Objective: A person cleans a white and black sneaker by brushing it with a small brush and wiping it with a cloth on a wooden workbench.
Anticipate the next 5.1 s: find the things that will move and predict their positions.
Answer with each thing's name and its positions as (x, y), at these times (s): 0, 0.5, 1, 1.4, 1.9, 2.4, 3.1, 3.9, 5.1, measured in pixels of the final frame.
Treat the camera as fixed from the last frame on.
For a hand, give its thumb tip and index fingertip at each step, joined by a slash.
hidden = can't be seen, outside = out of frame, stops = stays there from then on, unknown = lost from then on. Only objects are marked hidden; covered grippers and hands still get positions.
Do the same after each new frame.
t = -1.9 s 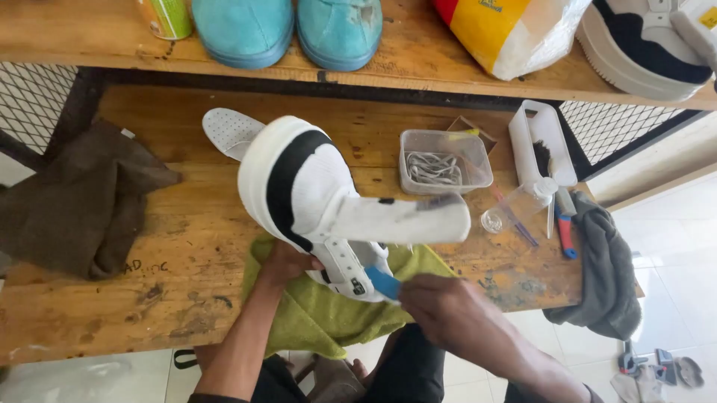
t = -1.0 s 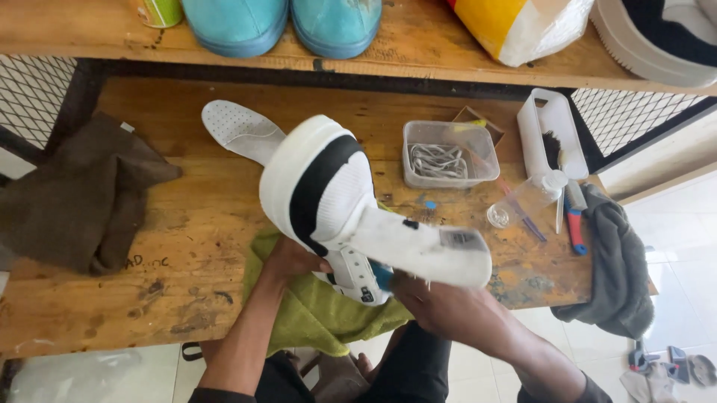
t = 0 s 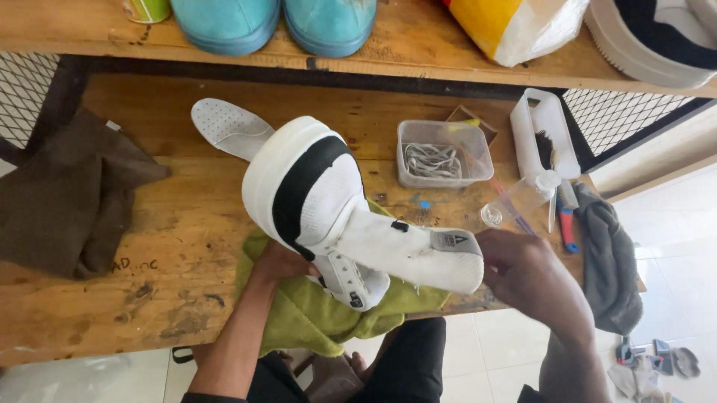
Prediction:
white and black sneaker: (322, 213) (319, 206) (317, 204) (320, 206) (342, 218) (342, 207) (327, 205) (312, 197) (328, 203)
small blue and red brush: (418, 212) (446, 163) (460, 168) (440, 217) hidden hidden (393, 309) (384, 279) (401, 293)
left hand: (318, 278)/(316, 243) (317, 270)/(307, 228) (313, 266)/(307, 224) (313, 268)/(309, 225) (335, 277)/(336, 223) (334, 266)/(328, 197) (327, 265)/(318, 208) (316, 258)/(309, 201) (323, 261)/(320, 200)
right hand: (494, 269)/(472, 264) (451, 159)/(446, 156) (473, 170)/(466, 165) (469, 242)/(461, 233) (418, 305)/(413, 303) (394, 285)/(401, 291) (395, 313)/(388, 314) (386, 297)/(381, 296) (418, 306)/(409, 311)

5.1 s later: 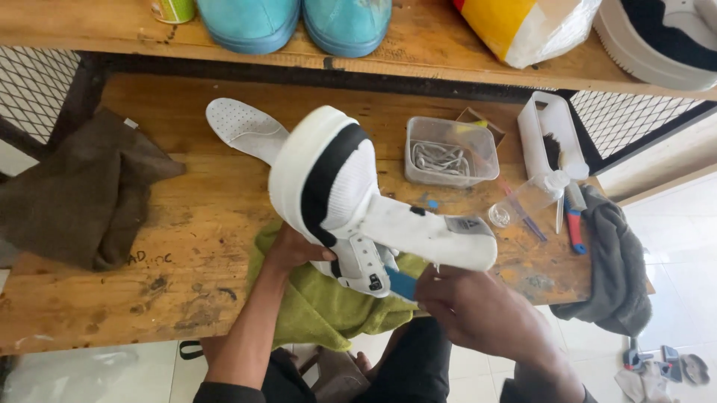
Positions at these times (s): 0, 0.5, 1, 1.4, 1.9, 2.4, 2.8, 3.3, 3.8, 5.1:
white and black sneaker: (338, 201) (340, 207) (340, 204) (340, 205) (342, 203) (340, 202) (331, 205) (335, 202) (339, 193) (388, 209)
small blue and red brush: (411, 290) (407, 287) (402, 280) hidden hidden hidden (391, 297) (389, 266) hidden hidden
left hand: (333, 258)/(330, 199) (332, 264)/(329, 205) (332, 261)/(329, 209) (332, 262)/(330, 207) (333, 262)/(326, 201) (331, 260)/(323, 200) (324, 262)/(320, 203) (328, 262)/(325, 202) (324, 243)/(317, 186) (366, 293)/(330, 209)
right hand: (428, 302)/(418, 307) (424, 300)/(430, 306) (419, 281)/(431, 298) (413, 297)/(413, 305) (399, 283)/(395, 276) (396, 278)/(393, 274) (407, 296)/(394, 309) (411, 290)/(406, 299) (386, 299)/(373, 301) (381, 294)/(382, 291)

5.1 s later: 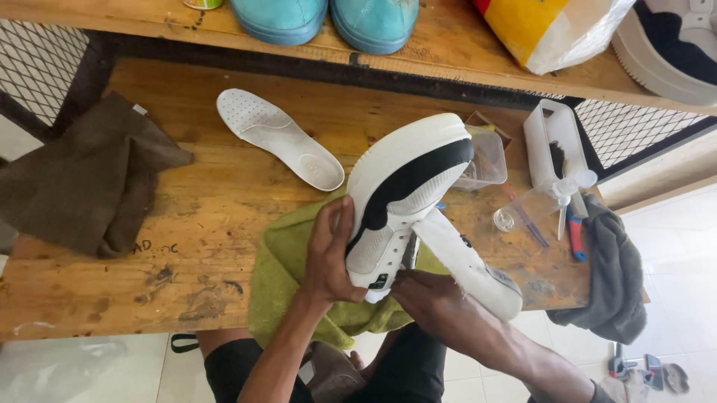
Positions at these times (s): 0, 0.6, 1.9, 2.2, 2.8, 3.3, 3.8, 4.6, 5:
white and black sneaker: (403, 205) (358, 181) (376, 189) (345, 173) (338, 169) (330, 166) (332, 166) (343, 168) (348, 167)
small blue and red brush: hidden (402, 294) (390, 285) (377, 272) (402, 295) (403, 296) (401, 294) (393, 291) (398, 288)
left hand: (379, 287)/(346, 203) (354, 266)/(307, 189) (352, 269)/(319, 188) (333, 250)/(297, 181) (327, 259)/(292, 178) (323, 249)/(288, 176) (322, 258)/(291, 177) (325, 260)/(296, 170) (327, 257)/(299, 168)
right hand: (392, 289)/(393, 286) (411, 312)/(407, 303) (403, 298)/(411, 307) (386, 295)/(386, 283) (416, 321)/(410, 309) (418, 320)/(412, 311) (415, 320)/(409, 312) (400, 320)/(401, 302) (407, 316)/(401, 295)

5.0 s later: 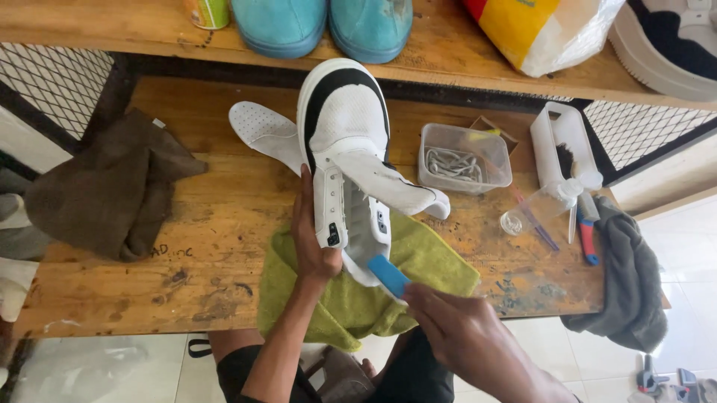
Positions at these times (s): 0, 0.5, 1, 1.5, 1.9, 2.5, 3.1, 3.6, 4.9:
small blue and red brush: (401, 287) (401, 284) (398, 278) (397, 278) (376, 260) (380, 276) (372, 282) (384, 284) (387, 254)
right hand: (410, 314)/(403, 293) (414, 309)/(405, 292) (411, 301)/(399, 284) (420, 304)/(399, 291) (391, 281)/(389, 280) (400, 300)/(390, 280) (378, 316)/(374, 296) (411, 319)/(385, 300) (396, 289)/(392, 268)

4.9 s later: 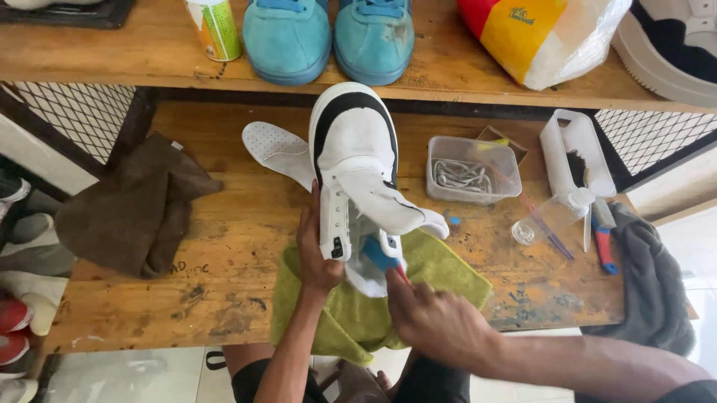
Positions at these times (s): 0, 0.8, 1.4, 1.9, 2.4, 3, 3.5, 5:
small blue and red brush: (392, 263) (397, 260) (406, 272) (386, 270) (452, 272) (415, 290) (401, 268) (415, 267)
left hand: (332, 264)/(314, 187) (340, 259)/(320, 190) (344, 235)/(319, 183) (341, 241)/(316, 187) (371, 249)/(317, 192) (374, 251)/(314, 191) (266, 241)/(324, 186) (341, 236)/(362, 198)
right hand: (402, 298)/(398, 277) (416, 291)/(408, 275) (409, 311)/(405, 273) (405, 300)/(395, 285) (476, 281)/(467, 268) (434, 318)/(424, 300) (425, 277)/(411, 263) (415, 300)/(420, 262)

